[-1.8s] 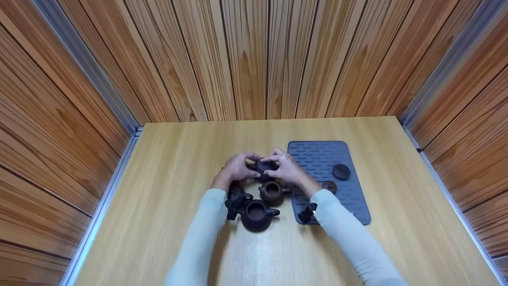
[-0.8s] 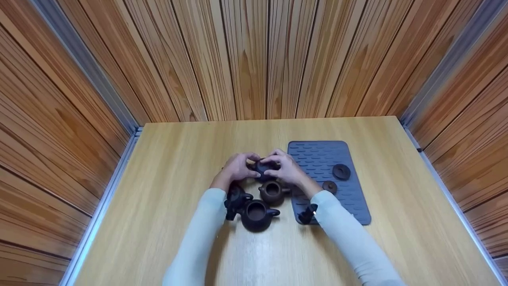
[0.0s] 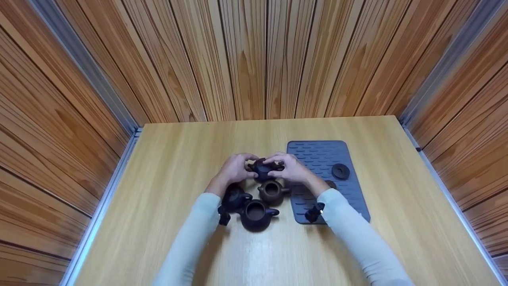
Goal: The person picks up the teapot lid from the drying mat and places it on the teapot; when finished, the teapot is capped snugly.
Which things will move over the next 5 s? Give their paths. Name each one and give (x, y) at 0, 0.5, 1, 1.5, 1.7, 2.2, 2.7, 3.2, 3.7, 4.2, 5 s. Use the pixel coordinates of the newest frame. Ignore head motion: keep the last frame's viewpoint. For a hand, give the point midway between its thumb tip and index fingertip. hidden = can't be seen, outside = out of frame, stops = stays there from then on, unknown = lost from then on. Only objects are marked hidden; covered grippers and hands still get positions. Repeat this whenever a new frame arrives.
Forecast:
left hand: (262, 167) (262, 175) (264, 186) (269, 189) stops
right hand: (269, 169) (271, 171) (277, 169) (289, 172) (295, 175) (310, 178) (322, 181) (326, 186) (328, 188) (328, 189) (327, 183)

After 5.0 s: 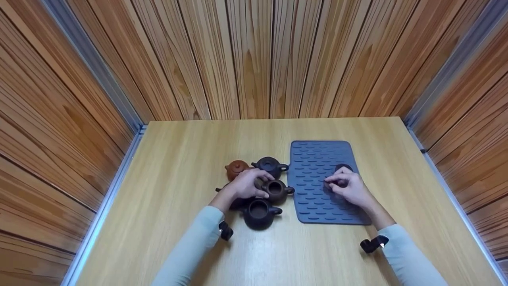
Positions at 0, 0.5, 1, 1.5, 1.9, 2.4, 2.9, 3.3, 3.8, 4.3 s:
small brown teapot lid: (331, 184) (328, 178) (318, 178) (304, 178) (291, 181) (278, 184) (275, 186) stops
right hand: (331, 183) (327, 177) (318, 178) (303, 179) (292, 182) (280, 184) (277, 186) stops

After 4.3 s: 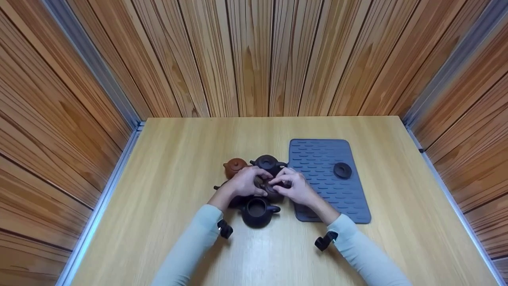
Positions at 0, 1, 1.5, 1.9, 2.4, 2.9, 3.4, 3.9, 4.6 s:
left hand: (273, 186) (264, 187) (257, 200) (256, 209) stops
right hand: (274, 186) (278, 189) (279, 189) (279, 190) (280, 191) (289, 187) (312, 179) (332, 168) (341, 167)

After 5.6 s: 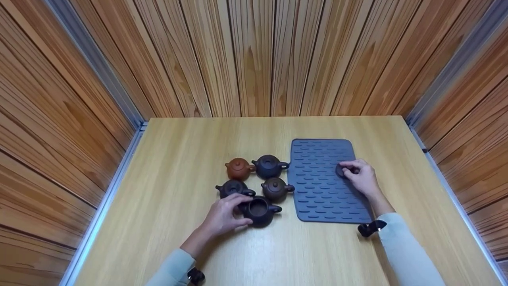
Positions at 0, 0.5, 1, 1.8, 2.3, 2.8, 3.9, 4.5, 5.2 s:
round black teapot lid: (343, 170) (343, 171) (339, 171) (320, 172) (304, 173) (292, 171) (264, 190) (260, 201) (258, 207)
right hand: (346, 167) (346, 167) (341, 167) (319, 170) (305, 172) (293, 169) (265, 189) (261, 199) (259, 208)

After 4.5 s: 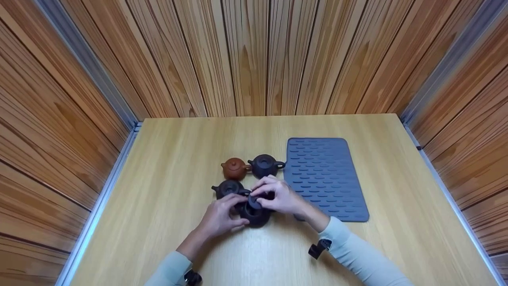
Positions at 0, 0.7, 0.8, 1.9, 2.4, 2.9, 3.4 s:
left hand: (253, 211) (253, 211) (253, 211) (252, 210) (251, 209) (244, 200) (224, 190)
right hand: (257, 199) (255, 207) (255, 207) (257, 207) (262, 201) (279, 187) (306, 180)

